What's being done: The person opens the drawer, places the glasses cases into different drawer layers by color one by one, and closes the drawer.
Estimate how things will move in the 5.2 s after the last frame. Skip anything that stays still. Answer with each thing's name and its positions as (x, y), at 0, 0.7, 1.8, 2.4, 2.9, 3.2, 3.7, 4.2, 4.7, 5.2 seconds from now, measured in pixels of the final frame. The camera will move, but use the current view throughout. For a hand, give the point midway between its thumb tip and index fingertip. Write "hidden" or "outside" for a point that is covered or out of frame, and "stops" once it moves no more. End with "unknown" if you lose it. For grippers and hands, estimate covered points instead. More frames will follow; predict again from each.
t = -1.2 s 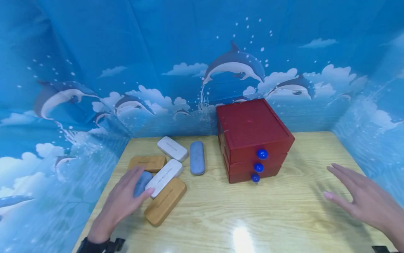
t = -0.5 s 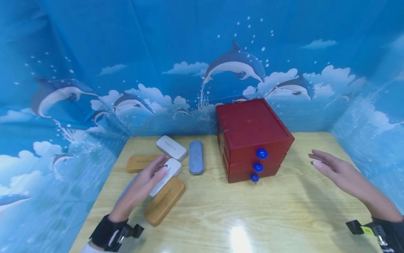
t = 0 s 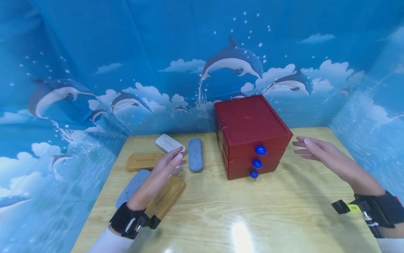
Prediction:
red three-drawer cabinet: (252, 132) (252, 132) (251, 131) (251, 130) (249, 130) (247, 129) (245, 128) (243, 127) stops
red drawer with blue knob: (259, 148) (259, 148) (259, 147) (258, 146) (254, 145) (251, 145) (247, 143) (244, 142) stops
left hand: (180, 151) (207, 144) (234, 138) (235, 136) (231, 136) (229, 136) (225, 134) (223, 133) stops
right hand: (299, 141) (286, 127) (276, 130) (275, 131) (272, 132) (269, 131) (265, 131) (262, 130) stops

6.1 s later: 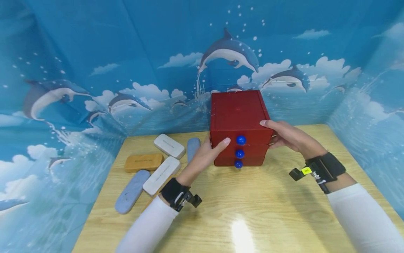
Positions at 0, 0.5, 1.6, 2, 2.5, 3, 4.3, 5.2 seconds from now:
red drawer with blue knob: (241, 138) (241, 138) (241, 137) (242, 140) (244, 144) (244, 149) (246, 157) (246, 161)
left hand: (223, 137) (228, 164) (246, 141) (246, 145) (248, 153) (249, 160) (251, 178) (252, 188)

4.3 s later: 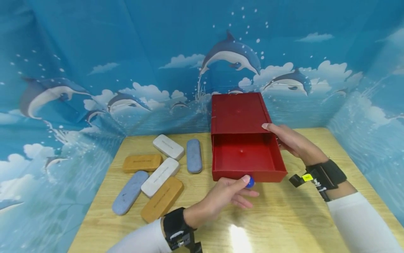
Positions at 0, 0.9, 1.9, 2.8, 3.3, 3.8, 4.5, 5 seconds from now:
blue glasses case: (194, 156) (194, 156) (194, 156) (194, 156) (196, 153) (198, 153) (196, 140) (195, 138)
left hand: (252, 182) (252, 192) (238, 211) (195, 162) (199, 158) (200, 158) (195, 141) (192, 135)

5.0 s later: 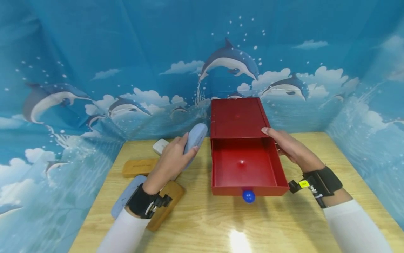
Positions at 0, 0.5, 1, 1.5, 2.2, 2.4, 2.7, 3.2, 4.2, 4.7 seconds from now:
blue glasses case: (194, 142) (215, 137) (241, 142) (251, 152) (252, 153) (252, 153) (253, 150) (255, 145) (244, 146) (244, 146)
left hand: (191, 139) (211, 138) (238, 146) (249, 153) (251, 158) (250, 159) (248, 158) (244, 154) (250, 160) (217, 156)

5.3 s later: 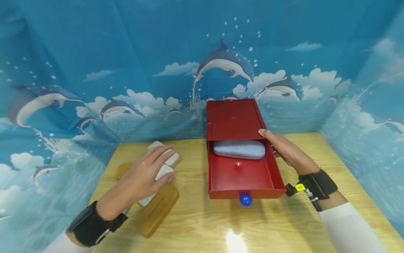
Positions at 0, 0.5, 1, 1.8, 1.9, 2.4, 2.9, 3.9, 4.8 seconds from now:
blue glasses case: (123, 210) (123, 210) (129, 198) (131, 197) (131, 197) (134, 193) (134, 190) (140, 172) (186, 142)
left hand: (173, 163) (145, 172) (132, 189) (135, 191) (135, 191) (134, 191) (133, 190) (140, 169) (189, 141)

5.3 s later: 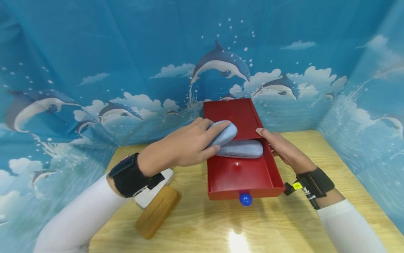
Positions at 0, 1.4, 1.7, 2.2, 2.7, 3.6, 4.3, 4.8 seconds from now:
red drawer with blue knob: (242, 171) (242, 171) (242, 171) (242, 171) (242, 171) (242, 171) (241, 184) (240, 177)
blue glasses case: (220, 136) (253, 172) (252, 172) (252, 172) (241, 170) stops
left hand: (223, 137) (259, 173) (258, 175) (258, 177) (255, 169) (243, 215) (253, 207) (249, 194)

